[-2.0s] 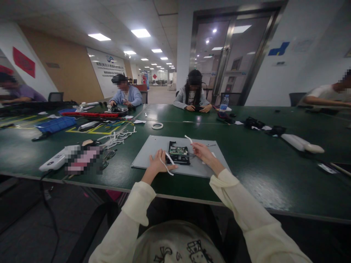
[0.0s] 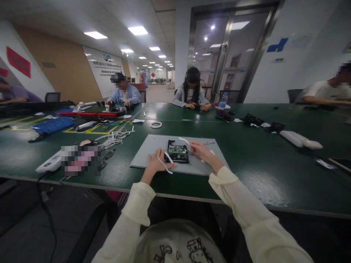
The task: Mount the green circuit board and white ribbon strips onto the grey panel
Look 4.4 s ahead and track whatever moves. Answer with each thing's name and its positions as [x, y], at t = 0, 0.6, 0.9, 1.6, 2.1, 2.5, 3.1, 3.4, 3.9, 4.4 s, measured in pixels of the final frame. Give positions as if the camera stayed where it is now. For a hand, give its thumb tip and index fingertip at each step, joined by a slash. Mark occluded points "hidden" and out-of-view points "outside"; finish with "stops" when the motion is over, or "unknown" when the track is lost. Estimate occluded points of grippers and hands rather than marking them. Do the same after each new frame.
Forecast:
white ribbon strip: [185, 141] [185, 141] [185, 142] [185, 140] [186, 138] [186, 139] [182, 142] [180, 141] [171, 140] [171, 141]
white ribbon strip: hidden [165, 165] [164, 165] [165, 170] [165, 169] [165, 172] [160, 157] [165, 140] [161, 142] [162, 143]
right hand: [189, 145]/[188, 144] [189, 146]/[188, 145] [189, 146]/[188, 145] [189, 143]/[188, 144] [190, 141]/[189, 143] [190, 142]/[190, 144] [187, 143]/[188, 146] [184, 142]/[184, 145] [174, 140]/[174, 144] [175, 141]/[175, 144]

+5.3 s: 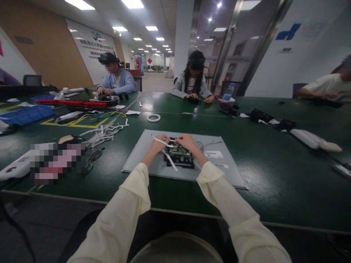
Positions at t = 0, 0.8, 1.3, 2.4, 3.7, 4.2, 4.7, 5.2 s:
white ribbon strip: [162, 142] [163, 143] [164, 144] [169, 139] [191, 163] [191, 164] [192, 163] [192, 150]
left hand: [169, 139]/[168, 142] [167, 140]/[167, 141] [167, 142]/[165, 141] [160, 131]/[162, 131] [188, 165]/[183, 169] [186, 167]/[182, 171] [180, 170]/[176, 173] [163, 144]/[161, 151]
right hand: [176, 140]/[177, 143] [174, 142]/[177, 143] [177, 142]/[178, 140] [180, 135]/[183, 144] [193, 159]/[198, 163] [195, 160]/[199, 161] [203, 156]/[207, 161] [186, 187]/[177, 163]

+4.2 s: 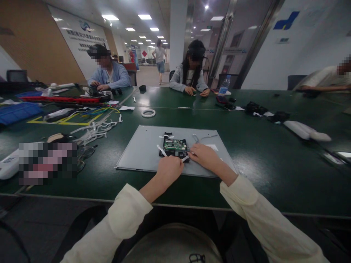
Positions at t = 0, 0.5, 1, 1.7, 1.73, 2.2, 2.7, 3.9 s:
grey panel: [177, 150] [177, 150] [177, 151] [195, 141] [197, 140] [244, 140] [263, 139] [261, 134]
green circuit board in black frame: [175, 147] [175, 147] [174, 146] [186, 135] [188, 134] [230, 131] [259, 135] [259, 134]
white ribbon strip: [185, 159] [186, 158] [187, 145] [187, 145] [187, 145] hidden hidden hidden
left hand: [180, 161]/[177, 165] [174, 165]/[171, 168] [157, 139]/[155, 147] [151, 135]/[149, 141] [151, 135]/[149, 142] [152, 139]/[151, 145] [152, 139]/[152, 146] [140, 137]/[139, 141]
right hand: [190, 154]/[194, 155] [198, 150]/[202, 154] [180, 181]/[171, 158] [184, 152]/[185, 138] [185, 150]/[187, 137] [218, 135]/[225, 130] [244, 137]/[253, 134] [245, 137]/[252, 133]

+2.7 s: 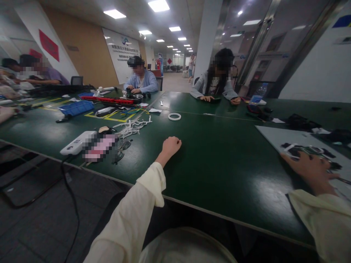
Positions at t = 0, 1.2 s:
left hand: [180, 141]/[178, 147] [171, 138]/[168, 141]

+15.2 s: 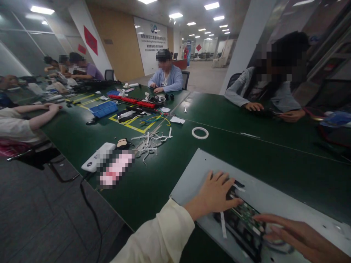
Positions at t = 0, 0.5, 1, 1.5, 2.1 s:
grey panel: [258, 216] [253, 223] stops
left hand: [244, 204]/[236, 180] [243, 201]/[235, 178] [241, 199]/[235, 179] [241, 201]/[238, 182] [239, 200]/[238, 188]
right hand: [267, 219]/[256, 213] [257, 202]/[254, 200] [261, 203]/[253, 200] [274, 226]/[267, 224] outside

